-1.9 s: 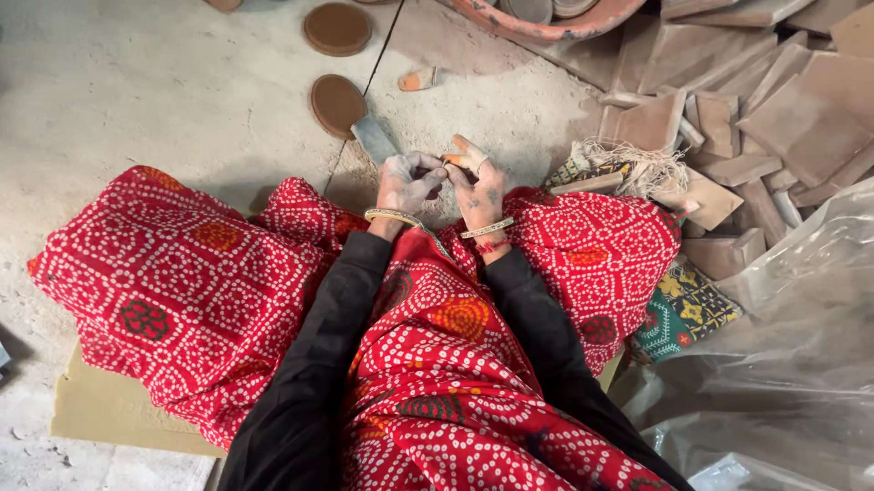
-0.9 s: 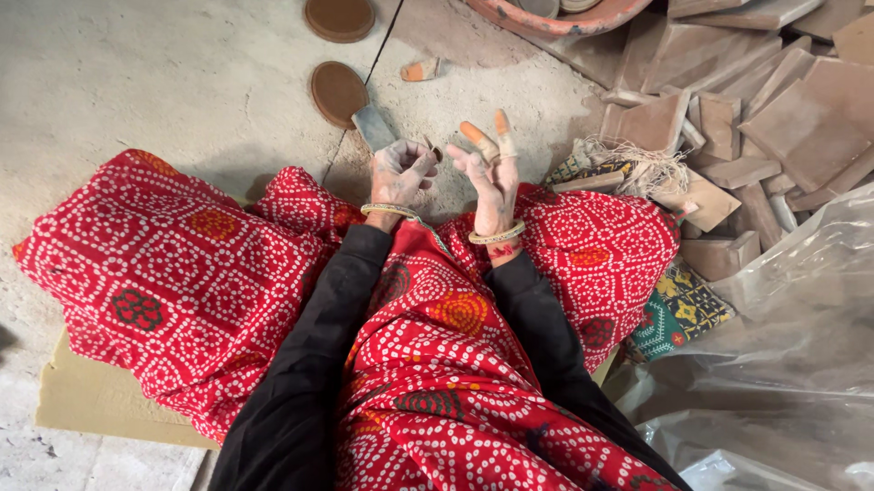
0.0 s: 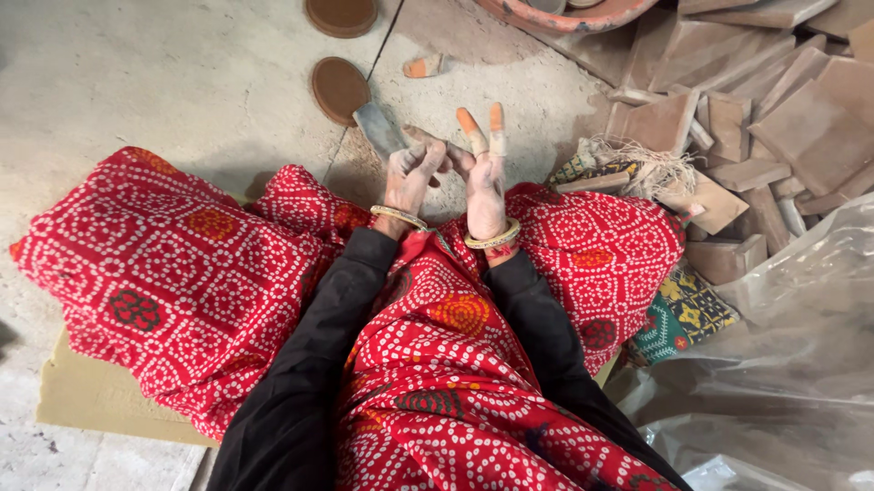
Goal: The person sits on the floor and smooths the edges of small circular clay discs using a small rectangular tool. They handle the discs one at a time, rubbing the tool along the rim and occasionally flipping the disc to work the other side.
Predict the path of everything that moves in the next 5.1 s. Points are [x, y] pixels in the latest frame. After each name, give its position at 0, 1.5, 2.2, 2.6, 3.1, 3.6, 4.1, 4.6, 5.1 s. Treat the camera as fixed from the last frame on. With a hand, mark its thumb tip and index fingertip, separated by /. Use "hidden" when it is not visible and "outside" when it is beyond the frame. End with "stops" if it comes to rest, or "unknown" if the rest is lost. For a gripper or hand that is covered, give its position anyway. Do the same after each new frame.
orange and grey finger cap: [423, 65] hidden [276, 105] [285, 121] hidden hidden hidden hidden hidden
left hand: [445, 152]/[449, 159] [449, 60]/[447, 36] [303, 104]/[285, 69] [297, 103]/[307, 97] [74, 313]/[52, 304] outside outside [156, 446]/[158, 431] [304, 219]/[300, 216]
right hand: [487, 164]/[495, 107] [529, 122]/[507, 104] [515, 120]/[499, 104] [510, 125]/[488, 105] [504, 104]/[483, 91] [489, 87]/[472, 81] [474, 102]/[458, 92] [477, 133]/[457, 115] [532, 151]/[483, 106]

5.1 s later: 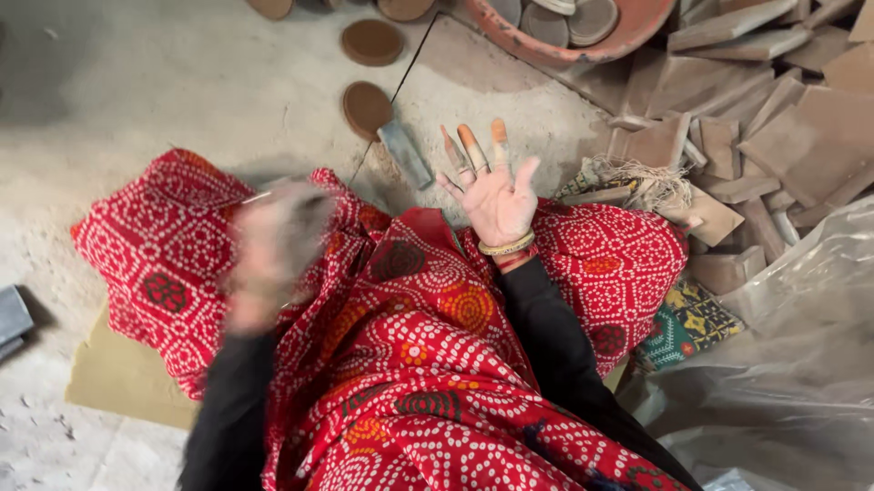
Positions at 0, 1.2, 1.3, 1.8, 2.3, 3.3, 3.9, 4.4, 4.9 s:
left hand: [332, 209]/[328, 206] [449, 190]/[445, 181] [448, 196]/[444, 179] [437, 205]/[429, 182] [451, 180]/[450, 177] [452, 193]/[460, 196] [448, 187]/[454, 192] [447, 196]/[445, 174] [456, 217]/[451, 202]
right hand: [539, 158]/[495, 120] [476, 189]/[482, 127] [462, 197]/[471, 134] [437, 221]/[448, 155] [552, 170]/[518, 124] [546, 163]/[487, 125] [544, 171]/[490, 122] [487, 184]/[464, 142] [487, 183]/[468, 141]

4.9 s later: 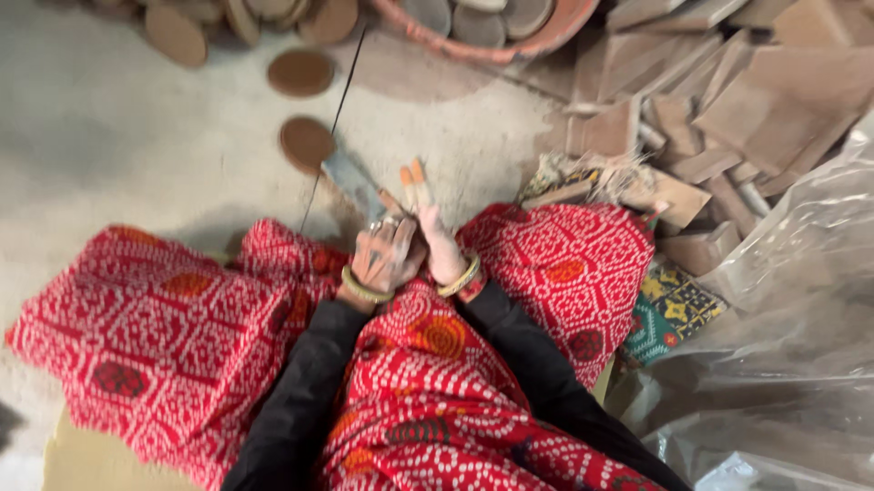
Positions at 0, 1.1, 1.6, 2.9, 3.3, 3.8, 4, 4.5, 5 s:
brown clay disc: [306, 143] [306, 143] [306, 143] [324, 141] [352, 150] [354, 158] [354, 158] [353, 155] [349, 164]
grey rectangular smoothing tool: [351, 183] [351, 183] [359, 195] [365, 156] [355, 174] [367, 158] [353, 162] [351, 161] [335, 145]
left hand: [419, 239]/[410, 224] [331, 225]/[322, 219] [302, 253]/[306, 244] [325, 167]/[311, 121] [351, 176]/[337, 143] [347, 197]/[318, 146] [352, 193]/[329, 141] [350, 190]/[331, 142] [335, 188]/[312, 135]
right hand: [436, 207]/[415, 161] [408, 188]/[407, 203] [374, 209]/[371, 195] [387, 187]/[388, 162] [385, 192]/[377, 177] [400, 191]/[392, 175] [388, 205]/[370, 170] [388, 203]/[370, 170] [381, 196]/[360, 161]

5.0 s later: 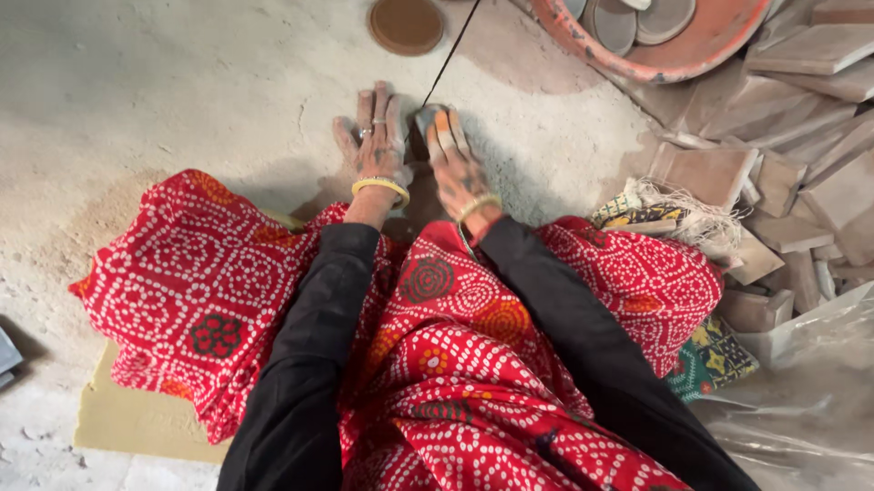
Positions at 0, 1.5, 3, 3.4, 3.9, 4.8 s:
brown clay disc: [423, 138] [431, 130] [422, 128] [432, 120] [446, 127] [440, 139]
grey rectangular smoothing tool: [427, 123] [427, 129] [427, 103] [443, 98] [466, 145] [439, 144]
left hand: [400, 158]/[392, 97] [401, 165]/[397, 104] [406, 157]/[394, 98] [418, 155]/[402, 96] [435, 118]/[452, 81] [411, 171]/[407, 122]
right hand: [447, 178]/[434, 137] [440, 195]/[431, 163] [451, 172]/[433, 128] [462, 170]/[451, 152] [481, 189]/[471, 162] [458, 193]/[445, 158]

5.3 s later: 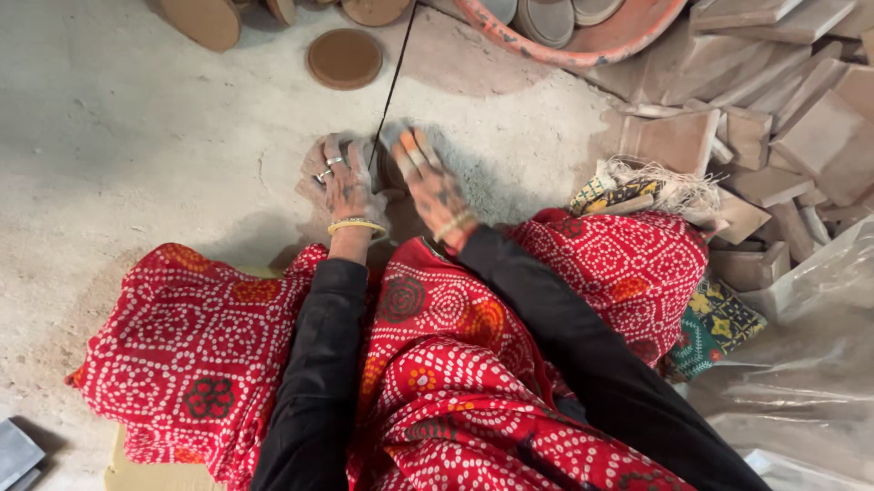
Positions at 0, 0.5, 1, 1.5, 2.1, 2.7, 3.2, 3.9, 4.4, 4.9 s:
brown clay disc: [393, 154] [405, 155] [403, 160] [389, 161] [401, 162] [422, 165] [389, 164] [401, 163] stops
grey rectangular smoothing tool: [393, 138] [414, 152] [409, 157] [388, 143] [408, 135] [423, 182] [388, 148] [415, 156] [388, 154] [392, 161]
left hand: [391, 196]/[360, 139] [393, 191]/[363, 140] [397, 195]/[377, 150] [371, 181]/[354, 133] [380, 178]/[352, 129] [410, 195]/[422, 122] [373, 187]/[353, 124] [365, 170]/[339, 115] [360, 166]/[338, 115] [354, 160]/[330, 109]
right hand: [418, 195]/[399, 153] [436, 204]/[417, 166] [433, 203]/[411, 164] [422, 201]/[405, 180] [440, 202]/[413, 161] [452, 219]/[433, 187] [422, 197]/[392, 160] [429, 210]/[412, 165] [423, 200]/[397, 162] [426, 201]/[402, 164]

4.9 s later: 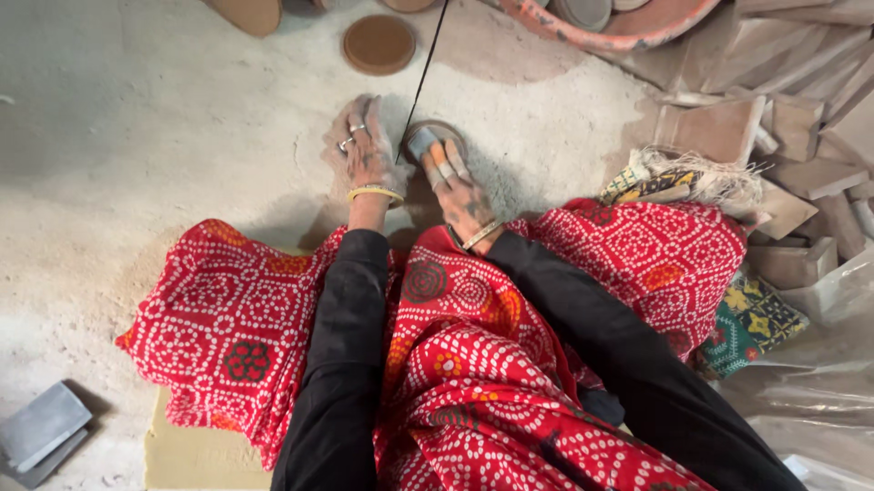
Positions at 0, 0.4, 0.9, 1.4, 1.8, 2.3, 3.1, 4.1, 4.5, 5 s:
grey rectangular smoothing tool: [422, 145] [456, 140] [413, 143] [425, 146] [494, 161] [417, 133] [423, 128] [436, 117] [408, 153] [427, 114]
left hand: [385, 143]/[363, 92] [389, 147]/[371, 97] [337, 104]/[343, 90] [412, 131]/[394, 94] [433, 169]/[406, 114] [400, 175]/[376, 135] [397, 171]/[376, 135] [411, 174]/[395, 132] [363, 132]/[340, 119] [358, 126]/[340, 115]
right hand: [454, 186]/[431, 148] [463, 194]/[454, 150] [449, 178]/[429, 145] [463, 186]/[440, 156] [513, 191]/[504, 154] [449, 189]/[436, 171] [449, 182]/[433, 156] [453, 184]/[436, 152] [445, 181]/[424, 160] [455, 195]/[435, 166]

